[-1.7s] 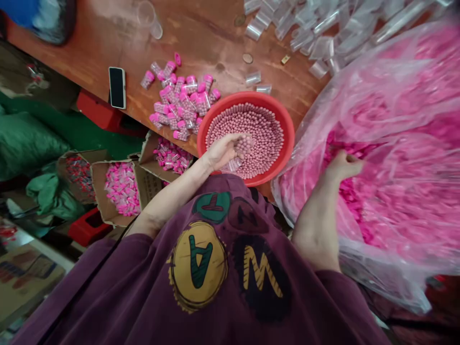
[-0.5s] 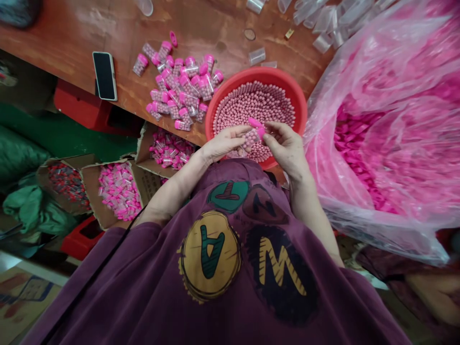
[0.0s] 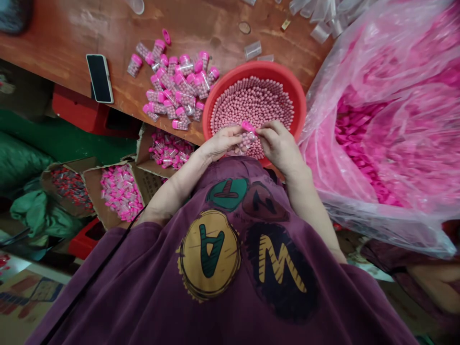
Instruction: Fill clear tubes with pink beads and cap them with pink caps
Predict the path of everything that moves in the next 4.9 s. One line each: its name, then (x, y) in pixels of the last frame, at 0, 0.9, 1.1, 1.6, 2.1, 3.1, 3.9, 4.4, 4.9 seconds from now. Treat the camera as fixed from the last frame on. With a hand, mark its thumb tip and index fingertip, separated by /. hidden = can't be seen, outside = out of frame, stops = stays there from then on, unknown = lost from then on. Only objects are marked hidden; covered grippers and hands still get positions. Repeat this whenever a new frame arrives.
clear plastic tube: (248, 140) (251, 137) (249, 135) (251, 133) (254, 141) (256, 139) (219, 123) (200, 115) hidden
pink flip cap: (248, 127) (260, 119) (254, 124) (256, 119) (265, 129) (261, 131) (222, 114) (202, 105) hidden
clear plastic tube: hidden hidden hidden hidden hidden (236, 132) (239, 132) (237, 127) (237, 122)
left hand: (248, 138)/(255, 128) (246, 141)/(256, 125) (256, 131)/(257, 126) (264, 124)/(260, 124) (264, 129)/(263, 136) (262, 134)/(263, 140) unknown
right hand: (253, 135)/(251, 135) (263, 126)/(260, 126) (256, 126)/(256, 128) (259, 133)/(252, 133) (263, 127)/(262, 108) (246, 146)/(255, 128) (239, 135)/(237, 122) (235, 121)/(233, 122) (249, 121)/(246, 116)

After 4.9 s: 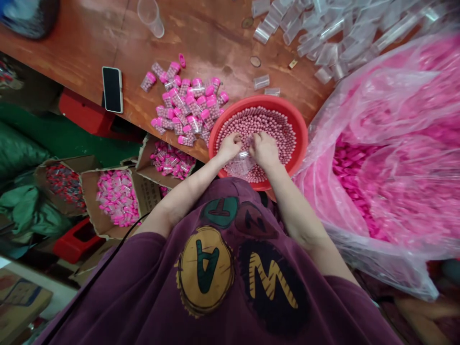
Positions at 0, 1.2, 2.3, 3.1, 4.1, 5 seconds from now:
clear plastic tube: (240, 143) (258, 149) (258, 154) (273, 155) (263, 159) (263, 162)
pink flip cap: hidden hidden hidden (296, 154) (272, 155) (269, 158)
left hand: (239, 144)/(245, 138) (258, 147)/(266, 143) (268, 138)/(266, 146) (281, 154)/(279, 150) (273, 158)/(268, 150) (273, 159)/(272, 149)
right hand: (252, 144)/(250, 138) (275, 140)/(271, 131) (333, 158)/(334, 158) (283, 153)/(287, 142) (275, 159)/(272, 157) (271, 167)/(267, 163)

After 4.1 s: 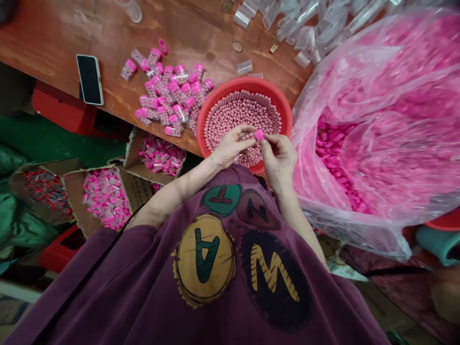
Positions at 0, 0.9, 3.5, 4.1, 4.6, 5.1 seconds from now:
clear plastic tube: hidden hidden (237, 138) (234, 129) (238, 138) (239, 143)
left hand: (260, 138)/(255, 131) (260, 139)/(258, 130) (220, 128)/(221, 124) (232, 126)/(233, 120) (240, 140)/(251, 135) (236, 142)/(247, 140)
right hand: (262, 139)/(259, 138) (258, 145)/(254, 143) (246, 114)/(242, 114) (226, 130)/(230, 122) (243, 133)/(239, 133) (242, 150)/(243, 144)

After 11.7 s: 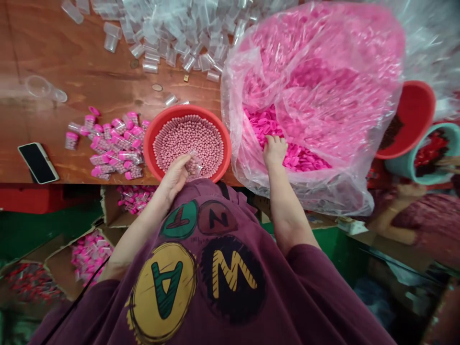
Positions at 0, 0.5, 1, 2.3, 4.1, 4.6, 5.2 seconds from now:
pink flip cap: hidden hidden (198, 151) (202, 152) (197, 163) hidden hidden
clear plastic tube: hidden hidden hidden hidden (185, 158) (188, 156) (181, 147)
left hand: (194, 154)/(192, 156) (198, 154)/(197, 150) (199, 152)/(198, 148) (201, 156)/(198, 153) (202, 164)/(197, 164) (148, 154)/(143, 142) (185, 160)/(190, 152)
right hand: (268, 143)/(267, 138) (277, 133)/(269, 130) (196, 153)/(196, 149) (202, 153)/(206, 145) (194, 173)/(197, 168) (196, 155)/(191, 146) (195, 156)/(198, 150)

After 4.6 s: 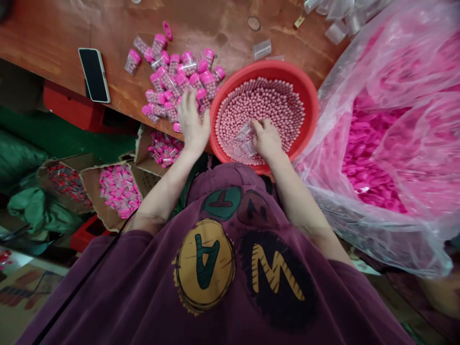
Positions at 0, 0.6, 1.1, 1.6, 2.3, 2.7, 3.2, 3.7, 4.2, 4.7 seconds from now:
clear plastic tube: (246, 132) (251, 120) (262, 125) (272, 130) (275, 137) (272, 145) (269, 150) (287, 152) (290, 142) (289, 147)
left hand: (210, 114)/(209, 97) (244, 136)/(252, 129) (260, 120)/(263, 124) (266, 138)/(276, 131) (283, 116)/(288, 131) (282, 114)/(285, 144) (281, 130)/(271, 147) (292, 137)/(285, 145) (278, 151)/(293, 131) (291, 144)/(292, 137)
right hand: (254, 134)/(251, 121) (256, 135)/(258, 129) (269, 138)/(272, 139) (280, 149)/(276, 150) (287, 135)/(279, 132) (271, 149)/(271, 146) (276, 149)/(280, 144) (355, 151)/(375, 149) (354, 147)/(379, 146) unknown

